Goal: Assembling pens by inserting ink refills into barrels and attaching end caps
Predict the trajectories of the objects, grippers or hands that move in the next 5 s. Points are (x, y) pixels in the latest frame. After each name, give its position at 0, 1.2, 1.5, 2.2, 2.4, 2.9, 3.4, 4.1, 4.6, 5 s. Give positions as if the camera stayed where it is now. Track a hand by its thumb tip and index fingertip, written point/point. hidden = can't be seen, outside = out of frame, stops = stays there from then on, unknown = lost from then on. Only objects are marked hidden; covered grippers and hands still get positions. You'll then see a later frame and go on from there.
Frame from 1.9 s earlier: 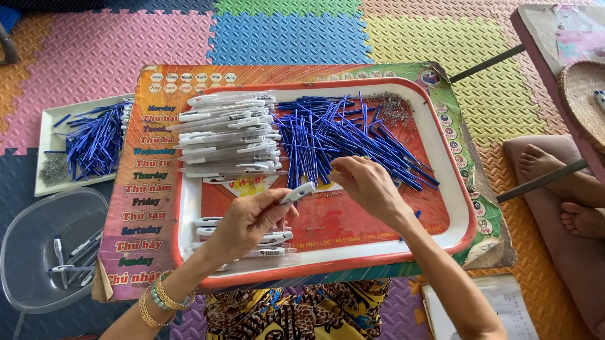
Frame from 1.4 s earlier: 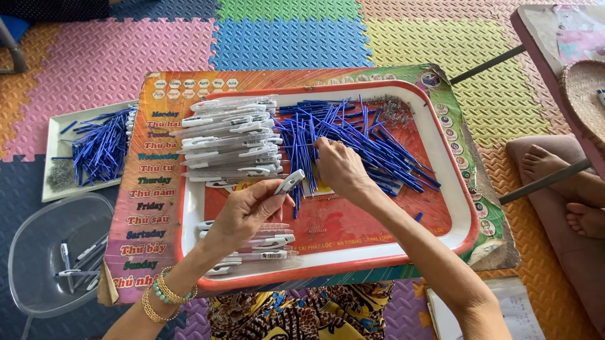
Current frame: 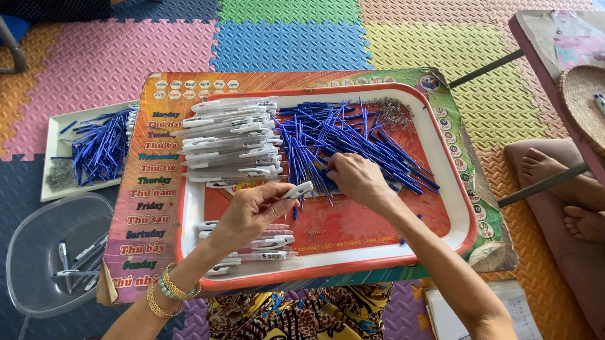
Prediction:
clear pen barrel with white clip: (291, 194) (303, 200) (302, 199) (303, 202) (303, 201) (306, 195) (307, 198) (307, 196) (170, 170) (64, 217)
short blue plastic tube: hidden (343, 187) (340, 189) (332, 195) hidden hidden hidden hidden hidden hidden
left hand: (292, 203)/(299, 192) (306, 208)/(312, 191) (304, 206)/(310, 191) (305, 208)/(314, 195) (304, 207)/(312, 193) (309, 204)/(316, 187) (306, 205)/(314, 189) (309, 205)/(314, 187) (170, 182)/(176, 165) (72, 218)/(63, 209)
right hand: (331, 176)/(332, 171) (361, 176)/(361, 173) (354, 184)/(350, 177) (337, 193)/(334, 189) (336, 192)/(336, 188) (331, 203)/(329, 189) (331, 192)/(329, 185) (336, 190)/(338, 179) (337, 183)/(331, 174) (360, 187)/(356, 189)

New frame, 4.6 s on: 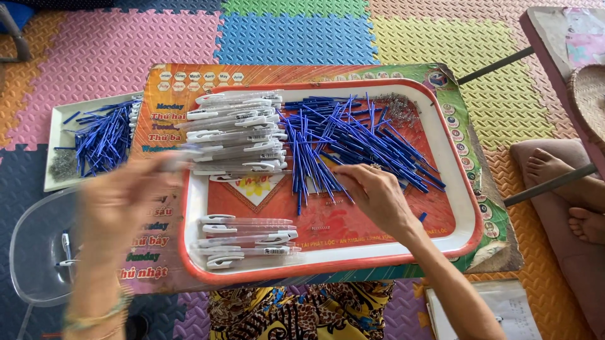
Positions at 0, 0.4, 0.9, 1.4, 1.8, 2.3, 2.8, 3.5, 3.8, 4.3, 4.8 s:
clear pen barrel with white clip: (172, 162) (66, 208) hidden hidden hidden hidden hidden hidden hidden hidden hidden
clear pen barrel with white clip: hidden hidden hidden hidden hidden hidden hidden hidden hidden (256, 178) (294, 201)
thin blue ink refill: hidden hidden (377, 181) (371, 181) (373, 183) (387, 191) (404, 191) (384, 205) (381, 215) (377, 205) (366, 199)
left hand: (172, 174)/(178, 157) (74, 208)/(65, 199) (233, 181)/(237, 169) (327, 207)/(329, 201) (331, 206)/(335, 197) (333, 210)/(337, 197) (331, 209)/(334, 195) (331, 211)/(333, 198) (295, 194)/(301, 179) (249, 188)/(255, 179) (288, 202)/(294, 196)
right hand: (340, 179)/(334, 170) (364, 183)/(359, 186) (361, 197)/(360, 187) (352, 198)/(353, 189) (352, 200)/(353, 191) (360, 205)/(364, 198) (370, 204)/(378, 197) (348, 214)/(350, 208) (353, 213)/(349, 206) (347, 203)/(350, 198) (329, 203)/(332, 197)

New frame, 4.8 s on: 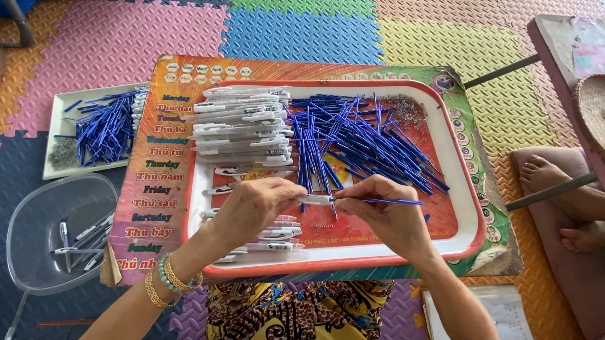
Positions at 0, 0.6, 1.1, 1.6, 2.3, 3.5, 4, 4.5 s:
clear pen barrel with white clip: (304, 199) (313, 198) (311, 182) (313, 186) (319, 192) (322, 189) (326, 192) (330, 198)
thin blue ink refill: (378, 200) (384, 172) hidden hidden hidden hidden hidden hidden
short blue plastic tube: hidden hidden hidden (370, 167) (367, 177) (364, 181) (358, 187) (360, 193)
left hand: (298, 200)/(305, 195) (306, 203)/(316, 192) (307, 195)/(321, 180) (310, 196)/(321, 179) (315, 200)/(327, 181) (316, 199)/(329, 183) (320, 202)/(332, 183) (324, 207)/(336, 188)
right hand: (341, 203)/(344, 197) (336, 188)/(336, 187) (356, 179)/(356, 166) (372, 168)/(368, 160) (369, 177)/(366, 165) (364, 187)/(370, 169) (365, 198)/(358, 177) (365, 192)/(360, 187)

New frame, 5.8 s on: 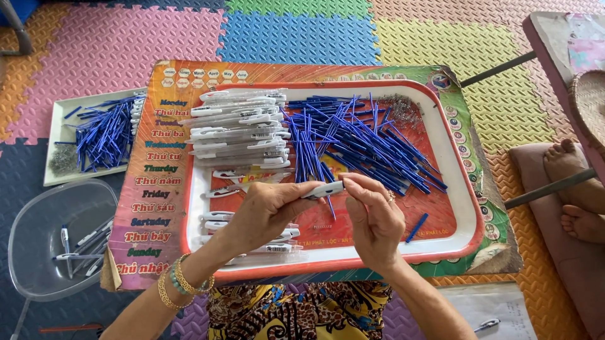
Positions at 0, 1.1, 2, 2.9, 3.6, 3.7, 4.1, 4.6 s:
clear pen barrel with white clip: (240, 187) (240, 187) (240, 187) (266, 164) (292, 188) (292, 186) (288, 184) (319, 190)
thin blue ink refill: hidden (373, 205) (360, 217) (372, 222) (381, 226) (384, 218) (395, 221) (417, 204)
left hand: (313, 202)/(324, 183) (202, 192)/(210, 182) (330, 226)/(332, 217) (260, 163)/(254, 152) (280, 184)/(279, 179) (276, 182)/(277, 177) (270, 179)/(271, 170) (302, 219)/(300, 230)
right hand: (350, 198)/(345, 183) (354, 217)/(356, 216) (337, 226)/(339, 219) (347, 217)/(354, 215) (350, 218)/(359, 217) (345, 208)/(354, 208) (351, 210)/(362, 211) (367, 198)/(375, 197)

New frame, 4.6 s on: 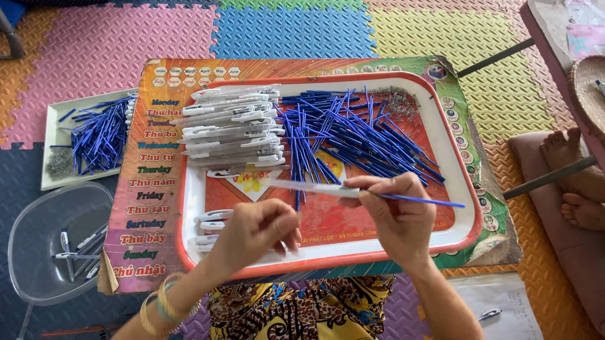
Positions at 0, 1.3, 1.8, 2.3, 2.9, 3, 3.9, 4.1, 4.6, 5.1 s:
clear pen barrel with white clip: (312, 188) (298, 197) (295, 197) (301, 202) (308, 198) (308, 197) (81, 198) (52, 199) (92, 243) hidden
short blue plastic tube: hidden (360, 181) (354, 185) (350, 196) hidden hidden hidden hidden hidden hidden
left hand: (297, 217)/(296, 229) (312, 205)/(316, 185) (310, 206)/(313, 186) (313, 212)/(317, 193) (316, 210)/(321, 187) (315, 208)/(320, 186) unknown
right hand: (361, 195)/(370, 194) (364, 182)/(361, 173) (360, 185)/(354, 179) (345, 199)/(339, 190) (336, 214)/(339, 186) (335, 214)/(336, 185) (392, 180)/(391, 171) (369, 179)/(371, 169) (380, 177)/(376, 172) (382, 176)/(381, 166)

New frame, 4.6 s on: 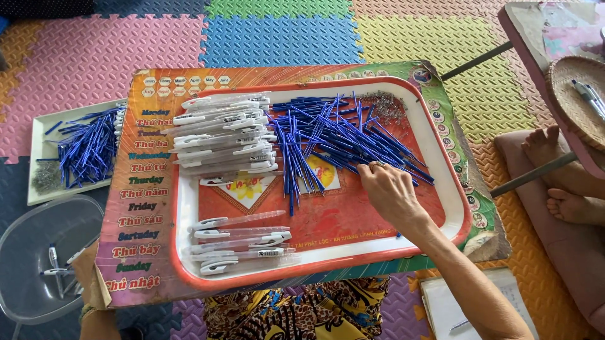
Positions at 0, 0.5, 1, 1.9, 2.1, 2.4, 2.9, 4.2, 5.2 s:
thin blue ink refill: hidden (371, 157) (388, 166) (387, 172) (389, 172) (388, 170) (395, 171) (457, 174) (407, 192)
left hand: (103, 225)/(101, 221) (53, 170)/(51, 160) (83, 263)/(88, 265) (191, 247)/(186, 240) (186, 254)/(180, 241) (133, 276)/(124, 257) (72, 206)/(68, 192) (401, 113)/(401, 116) (330, 210)/(329, 209)
right hand: (368, 177)/(364, 173) (369, 176)/(368, 166) (380, 189)/(380, 178) (383, 192)/(381, 179) (383, 192)/(380, 178) (381, 191)/(377, 178) (388, 188)/(385, 183) (445, 189)/(442, 180) (390, 204)/(391, 196)

